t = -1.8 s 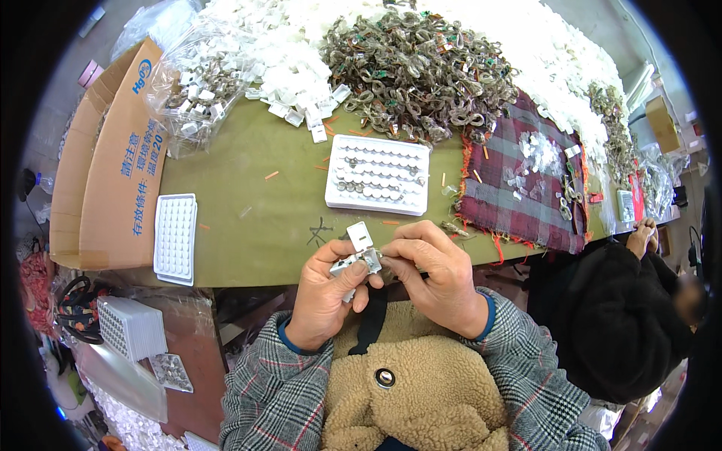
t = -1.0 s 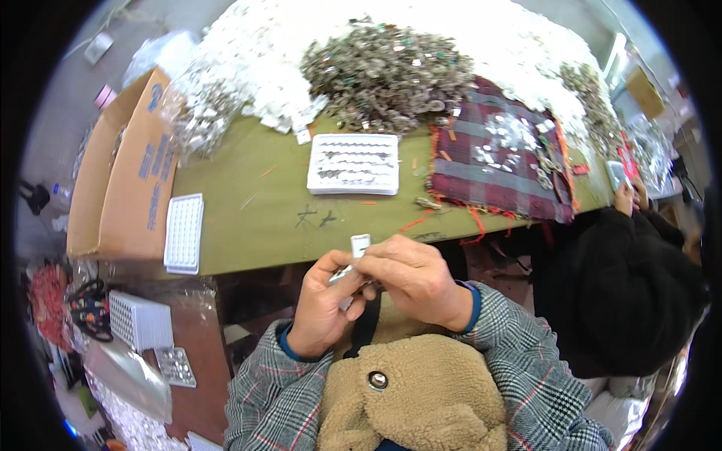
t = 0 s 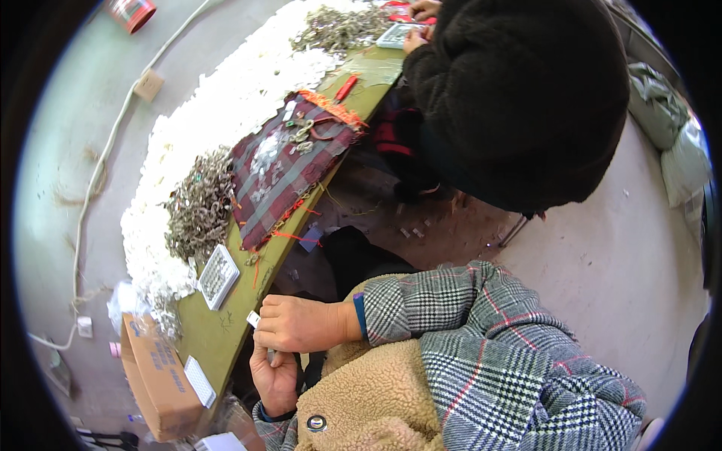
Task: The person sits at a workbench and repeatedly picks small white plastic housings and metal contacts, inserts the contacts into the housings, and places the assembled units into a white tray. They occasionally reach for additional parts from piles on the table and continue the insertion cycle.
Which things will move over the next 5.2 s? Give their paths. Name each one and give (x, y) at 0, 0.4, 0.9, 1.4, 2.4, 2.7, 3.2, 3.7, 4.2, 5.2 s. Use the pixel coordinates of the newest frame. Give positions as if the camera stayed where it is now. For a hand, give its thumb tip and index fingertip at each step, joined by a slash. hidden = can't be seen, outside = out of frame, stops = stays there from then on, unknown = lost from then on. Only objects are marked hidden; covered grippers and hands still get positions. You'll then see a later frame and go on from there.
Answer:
white plastic housing with coiled light wire: (256, 322) (255, 322) (268, 336) (269, 339) (266, 336) (241, 341) (227, 326) (227, 320) (230, 320) (257, 325)
small silver button cell: hidden hidden hidden hidden hidden hidden hidden (232, 268) (230, 321) hidden
left hand: (256, 332)/(260, 327) (253, 327)/(256, 324) (266, 340)/(267, 337) (268, 345)/(268, 340) (264, 341)/(266, 336) (240, 348)/(245, 339) (227, 332)/(227, 321) (226, 327)/(227, 319) (236, 326)/(238, 323) (257, 332)/(261, 326)
right hand: (277, 351)/(274, 338) (275, 331)/(266, 324) outside outside (221, 421)/outside (226, 402)/(225, 407) (237, 274)/(229, 271) (237, 268)/(230, 266) (236, 318)/(227, 316) (250, 326)/(250, 319)

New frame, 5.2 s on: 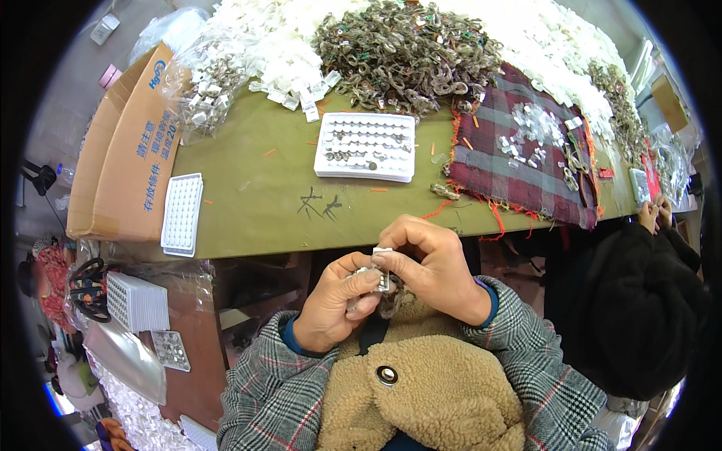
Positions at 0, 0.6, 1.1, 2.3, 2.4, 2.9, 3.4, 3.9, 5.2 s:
white plastic housing with coiled light wire: (382, 271) (375, 272) (383, 284) (382, 275) (382, 275) (387, 274) (392, 284) (371, 290) (387, 279)
small clear plastic tab: hidden hidden hidden (529, 165) (529, 165) (526, 178) (402, 274) hidden hidden
left hand: (373, 276)/(378, 269) (363, 261)/(376, 264) (370, 277)/(375, 271) (369, 259)/(380, 261) (368, 259)/(379, 261) (375, 262)/(383, 261) (375, 280)/(385, 268) (389, 288)/(394, 280) (386, 271)/(393, 265)
right hand: (375, 264)/(382, 256) (389, 292)/(392, 273) (533, 196)/(535, 191) (540, 171)/(539, 168) (540, 169)/(539, 166) (533, 180)/(535, 179) (422, 283)/(412, 270) (411, 304)/(393, 287) (407, 277)/(409, 276)

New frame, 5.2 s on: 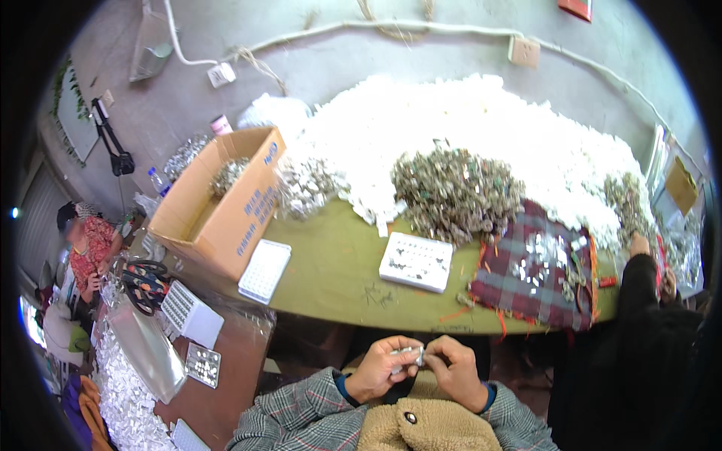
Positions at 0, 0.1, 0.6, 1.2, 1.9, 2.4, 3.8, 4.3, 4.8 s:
white plastic housing with coiled light wire: (413, 356) (412, 348) (320, 159) hidden hidden hidden hidden hidden hidden
white hinged plastic housing: hidden hidden hidden hidden (388, 227) (413, 303) (414, 331) stops
coiled wire bundle with metal contact board: (465, 300) (465, 300) (465, 300) (465, 300) (439, 300) hidden (435, 328) (438, 326) (429, 335)
left hand: (414, 350)/(419, 347) (415, 342)/(418, 341) (329, 169)/(323, 160) (371, 207)/(372, 202) (378, 222)/(375, 225) (426, 312)/(428, 303) (415, 335)/(423, 332) (414, 338)/(426, 342) (424, 338)/(424, 321)
right hand: (428, 356)/(430, 355) (426, 349)/(428, 347) (435, 326)/(438, 318) (438, 322)/(441, 316) (438, 300)/(435, 297) (426, 307)/(420, 333) (442, 331)/(437, 312) (445, 320)/(439, 318) (432, 331)/(432, 329)

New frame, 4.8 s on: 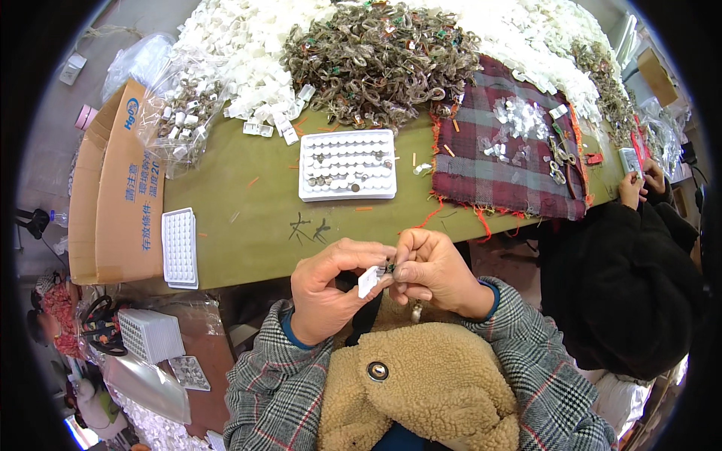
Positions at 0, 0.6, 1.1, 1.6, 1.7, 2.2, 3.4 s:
white hinged plastic housing: (370, 280) (358, 259) (365, 259) (359, 259) (356, 262) (353, 267) (376, 260)
coiled wire bundle with metal contact board: (393, 272) (397, 264) (381, 266) (377, 264) (380, 265) (383, 276) (382, 280)
left hand: (388, 280)/(381, 260) (378, 273)/(374, 251) (376, 273)/(374, 254) (375, 271)/(369, 253) (372, 271)/(366, 253) (363, 276)/(362, 259) (369, 270)/(382, 261)
right hand: (395, 266)/(396, 259) (401, 260)/(395, 260) (388, 273)/(385, 260) (398, 273)/(389, 261) (398, 277)/(393, 265) (393, 287)/(397, 275) (395, 284)/(388, 271)

